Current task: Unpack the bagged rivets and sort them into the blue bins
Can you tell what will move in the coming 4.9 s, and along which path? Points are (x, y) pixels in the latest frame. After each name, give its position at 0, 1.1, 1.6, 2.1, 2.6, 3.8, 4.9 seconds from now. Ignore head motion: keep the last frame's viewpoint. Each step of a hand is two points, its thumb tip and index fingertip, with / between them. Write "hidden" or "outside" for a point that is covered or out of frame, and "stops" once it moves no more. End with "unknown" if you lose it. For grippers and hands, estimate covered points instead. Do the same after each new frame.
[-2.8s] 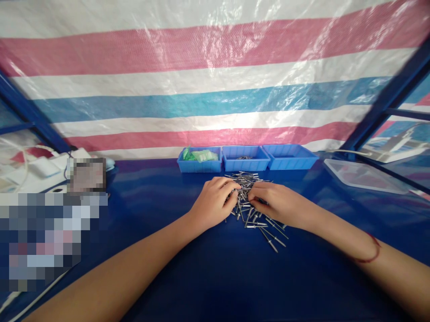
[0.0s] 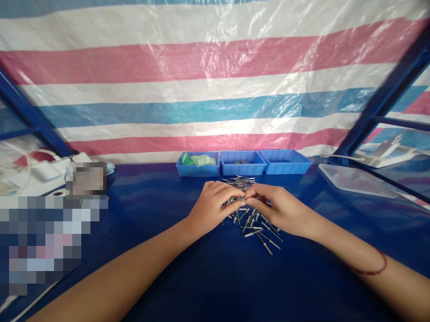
silver blind rivet: (245, 198) (242, 193) (247, 159) hidden hidden hidden hidden
silver blind rivet: hidden hidden hidden hidden (263, 208) (251, 194) hidden
left hand: (244, 204)/(243, 198) (238, 196)/(242, 195) (234, 193)/(240, 189) (235, 194)/(240, 190) (235, 195)/(240, 192) (241, 196)/(243, 195) (230, 196)/(234, 191)
right hand: (247, 199)/(247, 205) (247, 197)/(243, 195) (252, 161)/(249, 158) (263, 204)/(259, 209) (263, 207)/(263, 213) (251, 199)/(250, 195) (251, 182)/(244, 184)

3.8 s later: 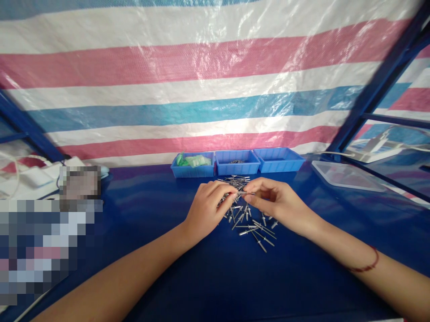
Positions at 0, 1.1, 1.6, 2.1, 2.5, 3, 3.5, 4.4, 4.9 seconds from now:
silver blind rivet: hidden hidden hidden hidden hidden (236, 194) (231, 191) (237, 152) hidden
left hand: (234, 196)/(237, 194) (224, 195)/(229, 190) (226, 195)/(230, 192) (225, 196)/(230, 193) (226, 197)/(230, 193) (234, 197)/(236, 198) (233, 197)/(233, 197) (220, 187)/(224, 183) (215, 183)/(220, 180)
right hand: (244, 198)/(244, 194) (246, 181)/(239, 183) (245, 184)/(237, 185) (244, 186)/(235, 189) (245, 182)/(242, 186) (236, 196)/(236, 191) (231, 194)/(232, 194) (243, 154)/(242, 154) (229, 204)/(226, 207)

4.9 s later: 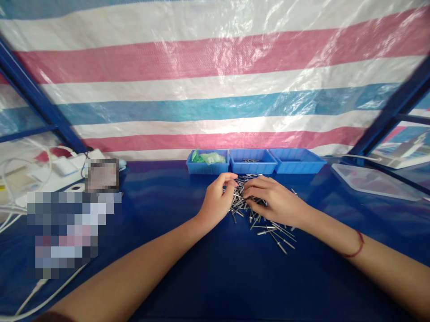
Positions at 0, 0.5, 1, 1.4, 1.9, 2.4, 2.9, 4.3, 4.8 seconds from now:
silver blind rivet: hidden (245, 186) (249, 187) (251, 187) (250, 156) hidden hidden hidden hidden
silver blind rivet: hidden hidden hidden hidden hidden hidden hidden (252, 188) (252, 154)
left hand: (232, 181)/(237, 178) (240, 183)/(244, 181) (244, 187)/(245, 186) (245, 186)/(248, 189) (232, 180)/(236, 174) (233, 193)/(240, 188) (235, 193)/(241, 189) (246, 189)/(249, 192) (242, 190)/(249, 187)
right hand: (246, 203)/(243, 205) (247, 190)/(245, 193) (251, 189)/(249, 189) (254, 190)/(251, 189) (255, 153)/(253, 151) (253, 193)/(244, 197) (251, 194)/(249, 199) (255, 194)/(253, 193) (255, 157)/(253, 156)

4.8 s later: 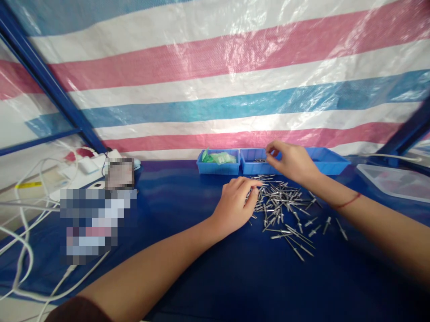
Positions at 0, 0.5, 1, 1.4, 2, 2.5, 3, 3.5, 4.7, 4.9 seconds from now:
silver blind rivet: hidden hidden hidden hidden (265, 188) (264, 185) (264, 189) (262, 157) hidden hidden
left hand: (256, 191)/(263, 188) (253, 196)/(257, 199) (252, 203)/(255, 200) (251, 200)/(256, 197) (261, 194)/(260, 192) (257, 187)/(259, 188) (262, 191)/(265, 199) (247, 188)/(256, 182) (252, 193)/(260, 192) (253, 193)/(261, 193)
right hand: (269, 156)/(267, 155) (268, 196)/(261, 200) (267, 195)/(258, 197) (264, 194)/(260, 198) (268, 186)/(267, 188) (266, 192)/(263, 190) (271, 190)/(270, 192) (269, 157)/(265, 156) (269, 197)/(265, 201) (272, 199)/(264, 199)

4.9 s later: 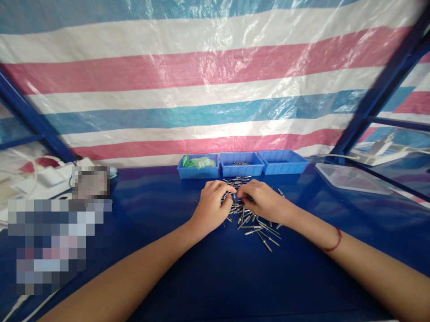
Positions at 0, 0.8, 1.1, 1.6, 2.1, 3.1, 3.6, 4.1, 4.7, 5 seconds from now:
silver blind rivet: (238, 196) (237, 188) (237, 190) (238, 188) (243, 155) hidden hidden hidden hidden hidden
silver blind rivet: hidden hidden hidden hidden hidden hidden (239, 192) (239, 189) (243, 152) hidden
left hand: (228, 195)/(235, 194) (235, 195)/(236, 191) (234, 193)/(235, 195) (232, 191)/(234, 193) (228, 190)/(233, 185) (225, 198)/(231, 196) (237, 195)/(237, 193) (232, 191)/(235, 191) (230, 189)/(234, 180) (232, 191)/(236, 185)
right hand: (246, 199)/(239, 200) (240, 192)/(239, 185) (238, 193)/(237, 194) (241, 191)/(238, 189) (248, 157)/(242, 155) (240, 206)/(235, 210) (239, 191)/(240, 193) (241, 191)/(241, 188) (247, 154)/(246, 154) (247, 168)/(243, 167)

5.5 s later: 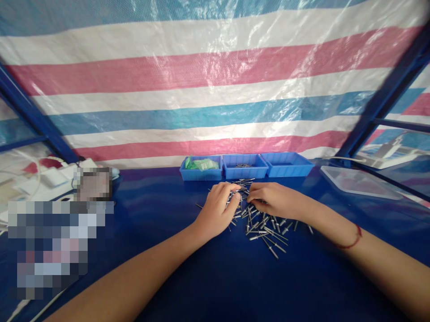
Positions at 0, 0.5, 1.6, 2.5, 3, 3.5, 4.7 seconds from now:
silver blind rivet: hidden hidden (242, 194) (241, 195) (241, 193) (248, 156) hidden
right hand: (255, 201)/(251, 208) (254, 200)/(250, 205) (242, 192)/(243, 206) (238, 197)/(240, 207) (242, 196)/(244, 197) (251, 157)/(251, 159) (250, 194)/(250, 199)

